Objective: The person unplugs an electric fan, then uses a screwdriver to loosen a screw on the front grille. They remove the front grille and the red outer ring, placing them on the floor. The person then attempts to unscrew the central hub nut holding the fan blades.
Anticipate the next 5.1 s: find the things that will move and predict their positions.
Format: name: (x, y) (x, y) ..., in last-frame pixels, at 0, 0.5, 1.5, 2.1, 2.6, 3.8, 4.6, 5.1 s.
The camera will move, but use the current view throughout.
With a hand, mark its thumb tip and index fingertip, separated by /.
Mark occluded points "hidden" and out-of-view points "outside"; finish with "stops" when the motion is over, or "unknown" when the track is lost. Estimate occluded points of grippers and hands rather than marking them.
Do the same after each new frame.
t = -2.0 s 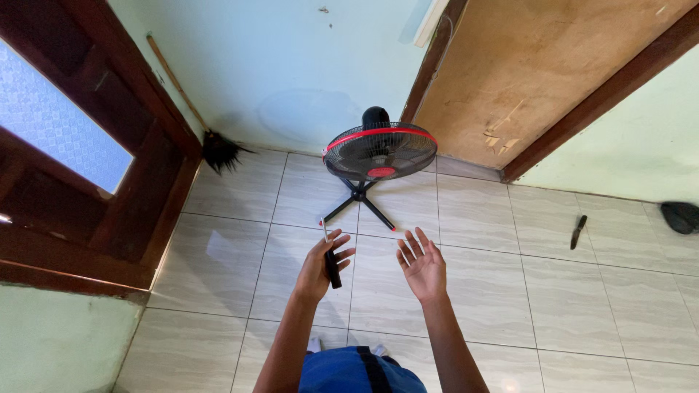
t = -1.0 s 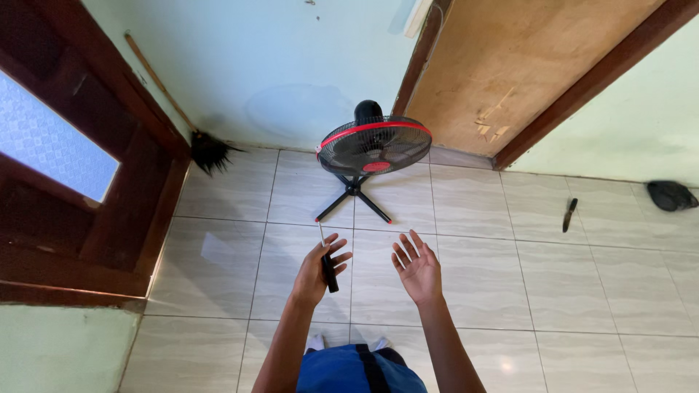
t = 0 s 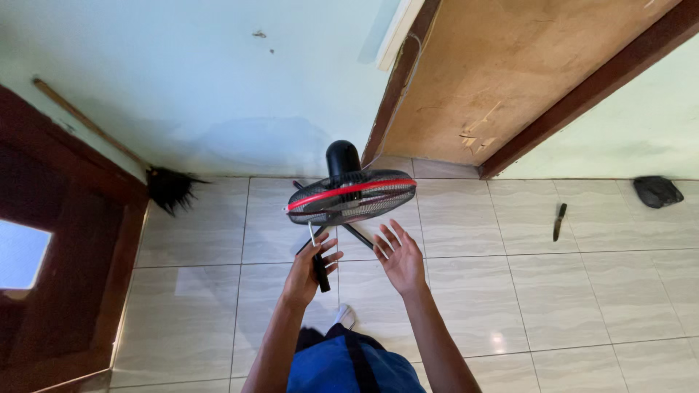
black-handled screwdriver: (318, 265) (332, 183) (371, 72) (397, 26) (394, 18) (394, 15) (395, 21) (383, 24)
white power strip: (399, 31) (399, 31) (399, 31) (408, 51) (404, 59) (401, 61) (403, 58) (394, 51)
grey fan plug with cord: hidden (415, 11) (419, 13) (425, 5) outside outside outside outside
left hand: (317, 242)/(327, 234) (332, 162)/(339, 160) (384, 65)/(377, 60) (417, 23)/(405, 21) (413, 14)/(398, 27) (411, 25)/(407, 15) (412, 28)/(412, 29) (402, 25)/(399, 37)
right hand: (406, 234)/(391, 221) (405, 140)/(391, 134) (407, 35)/(415, 30) (416, 35)/(424, 32) (415, 15)/(423, 16) (422, 4)/(428, 1) (425, 11)/(431, 9) outside

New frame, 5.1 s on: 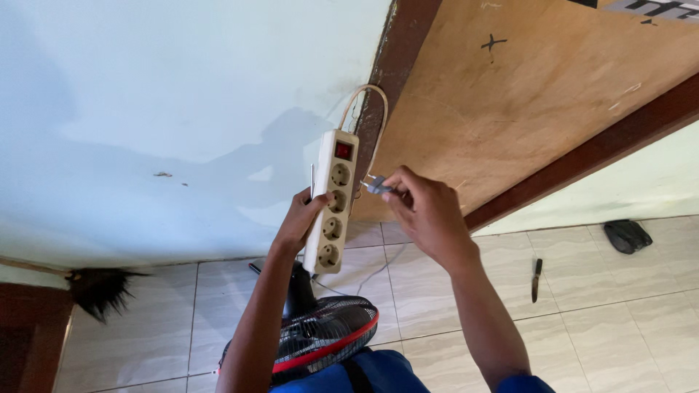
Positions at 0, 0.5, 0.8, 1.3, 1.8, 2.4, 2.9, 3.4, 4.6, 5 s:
black-handled screwdriver: (311, 190) (304, 193) (303, 214) (188, 301) (255, 315) (257, 307) outside outside (232, 371) (232, 365)
white power strip: (332, 202) (346, 162) (346, 162) (346, 162) (346, 162) (346, 162) (346, 162) (346, 162) hidden hidden
grey fan plug with cord: (377, 186) (344, 198) (330, 209) (221, 293) (265, 312) hidden hidden hidden hidden hidden
left hand: (332, 197)/(334, 195) (323, 190)/(324, 178) (325, 215)/(331, 201) (224, 296)/(219, 280) (270, 316)/(267, 321) (248, 293)/(262, 290) (215, 390)/(235, 379) outside (203, 382)/(199, 375) (203, 378)/(198, 376)
right hand: (384, 195)/(389, 192) (348, 209)/(350, 194) (337, 213)/(336, 203) (310, 270)/(307, 270) (284, 303)/(283, 302) (260, 325)/(262, 300) outside outside (233, 379)/(234, 366) (234, 372)/(236, 362)

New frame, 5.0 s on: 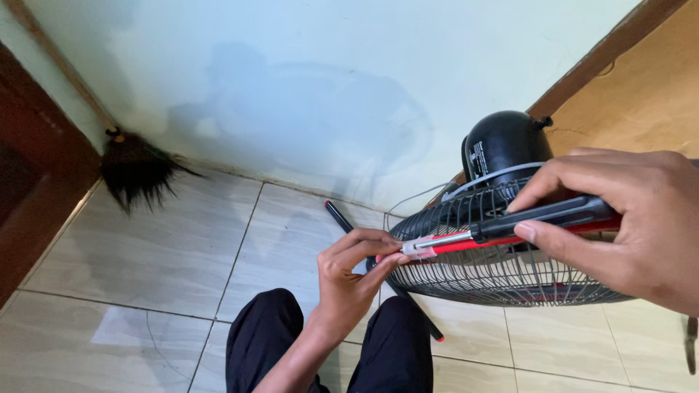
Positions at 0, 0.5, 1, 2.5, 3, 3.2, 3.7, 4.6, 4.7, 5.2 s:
black-handled screwdriver: (516, 224) (509, 225) (495, 210) (481, 210) (458, 211) (486, 207) (487, 207) (491, 194) (488, 196) (482, 215)
left hand: (405, 255)/(397, 247) (398, 250)/(391, 241) (397, 249)/(389, 236) (386, 244)/(388, 226) (386, 241)/(390, 224) (387, 242)/(391, 224) (389, 245)/(390, 228) (386, 248)/(385, 230) (387, 248)/(381, 230) (383, 246)/(376, 233)
right hand: (527, 237)/(534, 217) (515, 245)/(516, 224) (496, 232)/(502, 212) (501, 232)/(496, 200) (502, 233)/(460, 198) (492, 229)/(475, 190) (491, 228)/(487, 207) (506, 191)/(517, 191) (507, 193)/(515, 192) (478, 233)/(467, 198)

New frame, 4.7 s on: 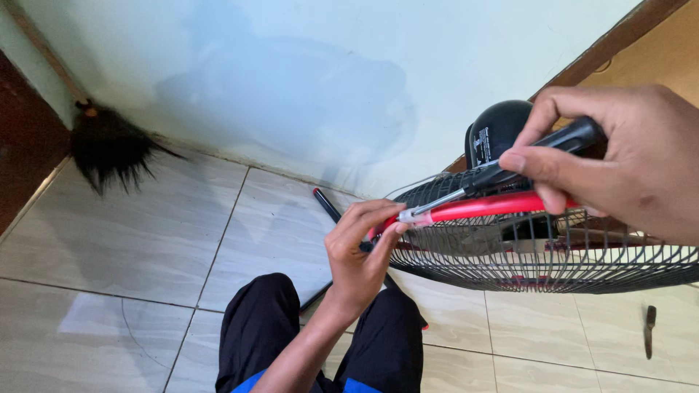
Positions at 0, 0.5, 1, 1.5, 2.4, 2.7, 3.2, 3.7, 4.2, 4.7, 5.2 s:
black-handled screwdriver: (505, 170) (502, 187) (488, 187) (505, 175) (504, 171) (506, 167) (508, 168) (508, 168) (506, 155) (493, 171) (501, 164)
right hand: (524, 167)/(530, 166) (499, 203)/(487, 172) (522, 201)/(478, 176) (515, 180)/(512, 155) (512, 181)/(490, 135) (520, 164)/(518, 157) (525, 160)/(520, 158) (523, 160)/(510, 142) (525, 160)/(520, 132) (523, 176)/(512, 162) (515, 159)/(506, 124)

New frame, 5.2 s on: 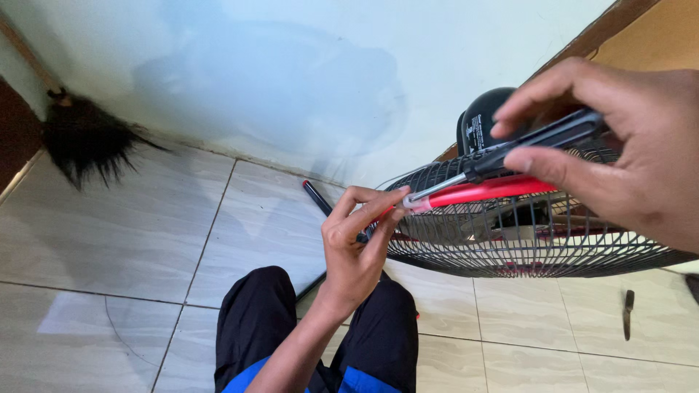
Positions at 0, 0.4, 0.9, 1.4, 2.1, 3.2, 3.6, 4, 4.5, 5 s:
black-handled screwdriver: (507, 156) (507, 152) (510, 158) (510, 157) (513, 167) (507, 152) (518, 143) (518, 140) (515, 145) (504, 148)
right hand: (521, 151)/(513, 116) (520, 152)/(514, 107) (536, 138)/(533, 135) (524, 156)/(523, 133) (517, 175)/(532, 149) (522, 171)/(516, 123) (513, 167)/(519, 100) (513, 156)/(524, 94) (515, 147)/(513, 115) (509, 117)/(523, 122)

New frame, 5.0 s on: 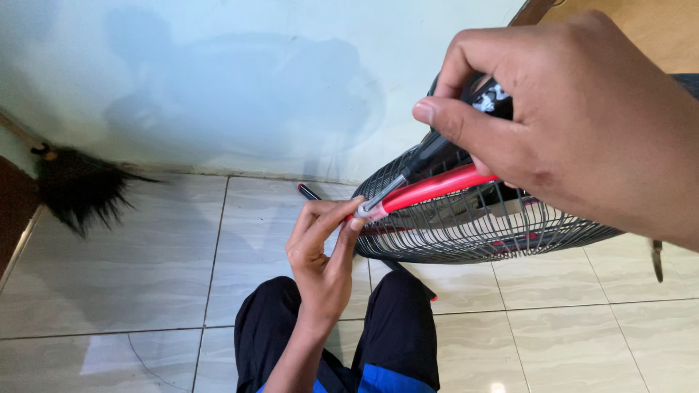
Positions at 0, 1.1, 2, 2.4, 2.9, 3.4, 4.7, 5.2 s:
black-handled screwdriver: (435, 148) (439, 162) (434, 155) (431, 156) (435, 155) (444, 166) (435, 162) (434, 163)
left hand: (360, 216)/(356, 196) (359, 216)/(357, 193) (358, 215)/(355, 193) (358, 215)/(354, 193) (360, 216)/(353, 195) (354, 216)/(350, 204) (356, 217)/(354, 209) (356, 218)/(354, 210)
right hand: (430, 116)/(451, 115) (432, 184)/(442, 142) (454, 165)/(450, 131) (448, 160)/(443, 123) (459, 152)/(477, 125) (463, 167)/(462, 129) (459, 158)/(451, 107) (454, 179)/(441, 114)

